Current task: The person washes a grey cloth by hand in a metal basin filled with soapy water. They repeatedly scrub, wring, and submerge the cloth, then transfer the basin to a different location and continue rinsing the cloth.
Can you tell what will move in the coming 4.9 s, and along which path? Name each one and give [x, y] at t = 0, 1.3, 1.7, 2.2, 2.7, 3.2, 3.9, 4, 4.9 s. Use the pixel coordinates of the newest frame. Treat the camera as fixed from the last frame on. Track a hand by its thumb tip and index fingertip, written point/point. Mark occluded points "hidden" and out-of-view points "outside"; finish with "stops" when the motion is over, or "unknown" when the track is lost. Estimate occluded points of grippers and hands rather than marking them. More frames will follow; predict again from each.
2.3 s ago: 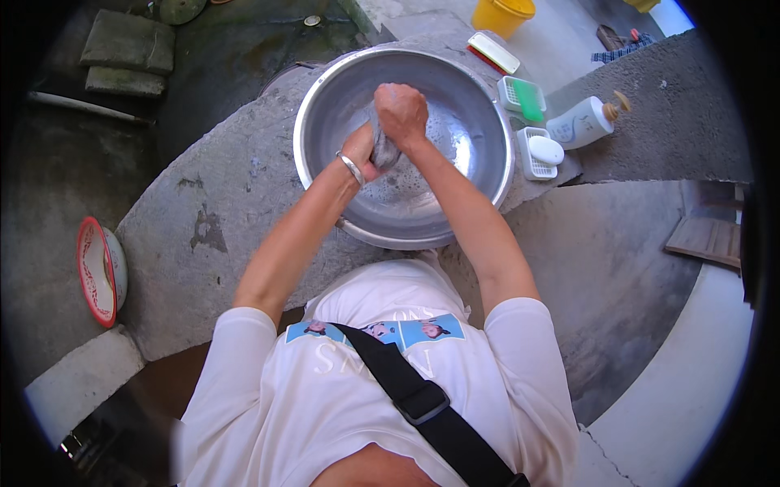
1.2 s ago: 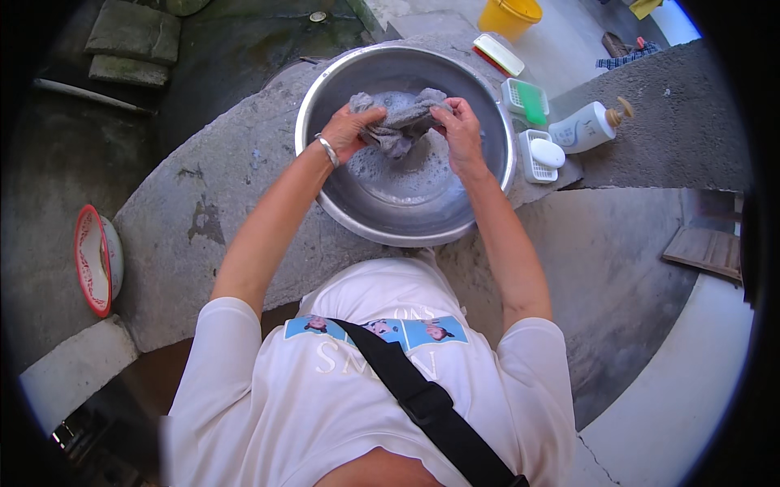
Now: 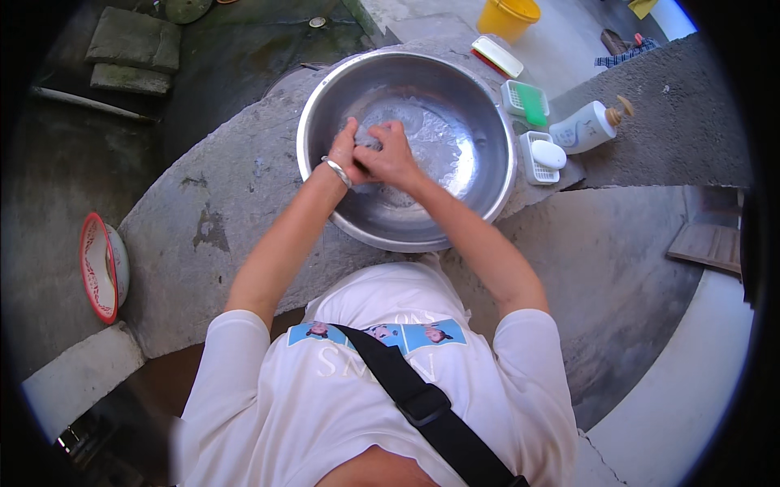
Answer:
grey cloth: [368, 142] [367, 132] [382, 135] [364, 134] [365, 126] [390, 139] [358, 144] [361, 173] [374, 148]
left hand: [359, 121]/[383, 131] [363, 121]/[382, 132] [375, 122]/[384, 126] [356, 113]/[382, 128] [370, 108]/[380, 114] [367, 122]/[358, 99] [316, 104]/[315, 99] [322, 111]/[315, 101] [324, 135]/[320, 131]
right hand: [356, 148]/[367, 135] [333, 157]/[345, 142] [381, 90]/[387, 97] [359, 138]/[361, 133] [362, 112]/[364, 120] [409, 118]/[418, 114] [337, 180]/[318, 161] [393, 217]/[364, 215] [368, 180]/[366, 180]

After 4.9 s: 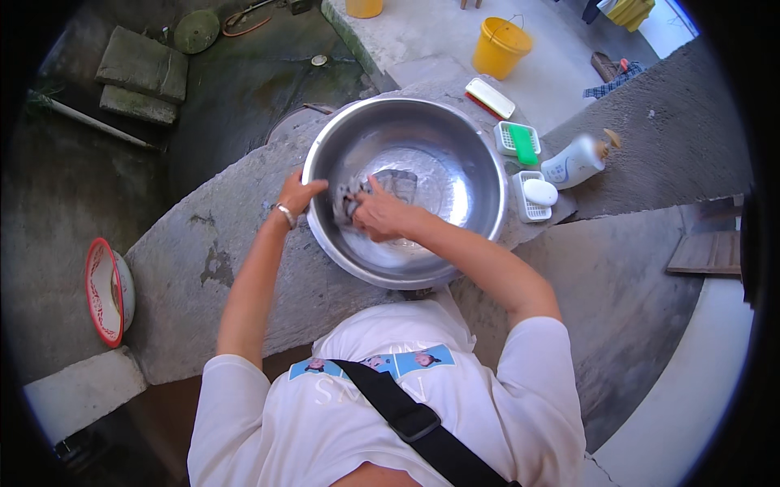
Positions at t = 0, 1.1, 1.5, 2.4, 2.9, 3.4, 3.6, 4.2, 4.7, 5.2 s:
grey cloth: [372, 195] [548, 330] [548, 330] [660, 316] [665, 249] [657, 180] [428, 141] stops
metal basin: [405, 191] [569, 318] [593, 359] [647, 319] [661, 243] [656, 173] [643, 149] [584, 92] [488, 52] [449, 43]
left hand: [325, 183]/[321, 178] [519, 323]/[521, 314] [573, 348]/[574, 346] [641, 305]/[639, 302] [655, 250]/[650, 245] [653, 181]/[648, 180] [641, 159]/[638, 159] [588, 113]/[587, 113] [498, 76]/[496, 77] [478, 62]/[473, 66]
right hand: [367, 226]/[365, 226] [567, 350]/[573, 332] [586, 379]/[595, 364] [664, 323]/[664, 317] [673, 249]/[674, 251] [666, 178]/[663, 173] [661, 152]/[658, 146] [616, 77]/[614, 75] [580, 79]/[578, 79] [555, 67]/[555, 69]

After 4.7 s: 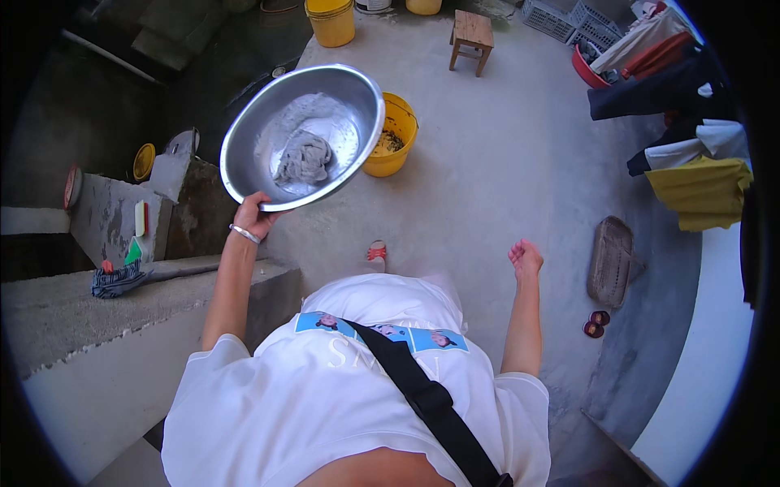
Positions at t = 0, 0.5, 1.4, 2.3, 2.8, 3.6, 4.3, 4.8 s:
metal basin: [302, 136] [260, 101] [239, 134] [208, 171] [221, 151] [315, 4] outside outside
left hand: [267, 195]/[272, 192] [254, 159]/[263, 156] [250, 195]/[250, 194] [233, 232]/[231, 233] [241, 211]/[238, 211] [303, 29]/[308, 34] outside outside
right hand: [524, 242]/[522, 239] [514, 190]/[513, 193] [479, 133]/[479, 136] [442, 111]/[443, 113] [444, 123]/[446, 127] [491, 86]/[490, 88] [452, 18]/[452, 20] outside

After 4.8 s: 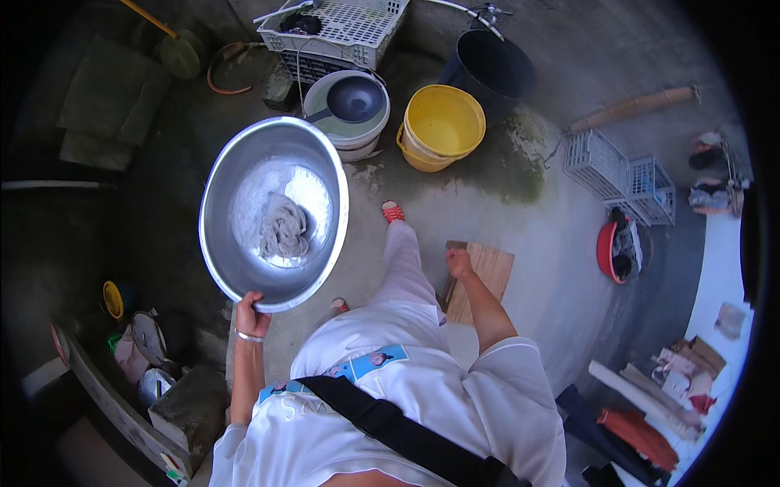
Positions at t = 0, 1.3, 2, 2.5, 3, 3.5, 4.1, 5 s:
metal basin: [274, 214] [316, 211] [324, 220] [324, 201] [308, 201] [270, 223] [253, 232] [249, 209]
small wooden stool: [479, 282] [471, 278] [443, 238] [416, 248] [387, 259] stops
yellow bucket with raised handle: [275, 209] [275, 209] [275, 209] [275, 209] [275, 209] [275, 209] [291, 191] [299, 213]
left hand: [259, 291]/[260, 288] [300, 265]/[301, 263] [296, 271]/[295, 270] [302, 270]/[299, 261] [312, 265]/[311, 261] [296, 277]/[296, 271] [283, 278]/[281, 278] [272, 245]/[272, 241]
right hand: [449, 256]/[447, 255] [454, 261]/[457, 258] [439, 235]/[439, 229] [455, 220]/[458, 216] [436, 220]/[441, 219] [397, 124]/[396, 128] [287, 164]/[293, 160] [293, 181]/[289, 175]

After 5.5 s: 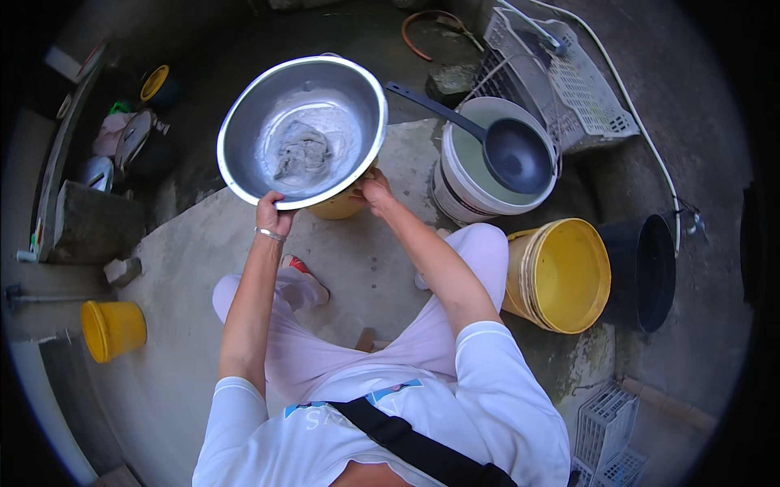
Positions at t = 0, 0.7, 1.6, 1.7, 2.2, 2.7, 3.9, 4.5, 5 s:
metal basin: [302, 131] [309, 157] stops
black long-handled ladle: [507, 150] [507, 150] [513, 151] [517, 154] [512, 158] [504, 176] [454, 127] [413, 115] [488, 142]
yellow bucket with raised handle: [339, 202] [347, 228] stops
left hand: [281, 194]/[287, 182] [286, 226]/[288, 218] [279, 226]/[279, 220] [281, 223]/[281, 217] [287, 220]/[289, 210] [288, 219]/[293, 213] stops
right hand: [355, 180]/[365, 167] [392, 177]/[392, 174] [473, 121]/[466, 121] [493, 152]/[487, 148] [530, 224]/[526, 214] [522, 223]/[517, 221] [523, 235]/[501, 214] [480, 234]/[469, 217] [521, 208]/[507, 200]

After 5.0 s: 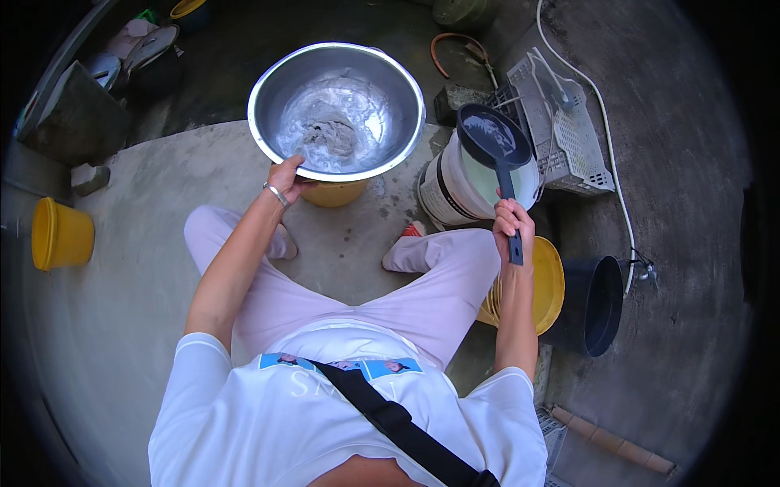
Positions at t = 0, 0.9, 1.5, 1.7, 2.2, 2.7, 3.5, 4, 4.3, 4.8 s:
grey cloth: [329, 138] [337, 135] [323, 102] [338, 93] [339, 111] [329, 129] [327, 135] [294, 119] [329, 122] [318, 147]
black long-handled ladle: [496, 146] [493, 163] stops
left hand: [302, 156]/[306, 155] [320, 124]/[314, 122] [311, 112]/[318, 118] [303, 101]/[309, 105] [302, 99]/[309, 105] [321, 75]/[320, 78] [303, 109]/[302, 131] [306, 99]/[315, 104] [322, 94]/[337, 99] [296, 108]/[312, 129]
right hand: [513, 200]/[503, 191] [378, 119]/[379, 112] [320, 71]/[321, 70] [337, 55]/[340, 50] [360, 70]/[366, 75] [347, 131]/[347, 134] [334, 130]/[345, 118] [288, 109]/[296, 108] [330, 81]/[331, 89] [313, 122]/[317, 124]

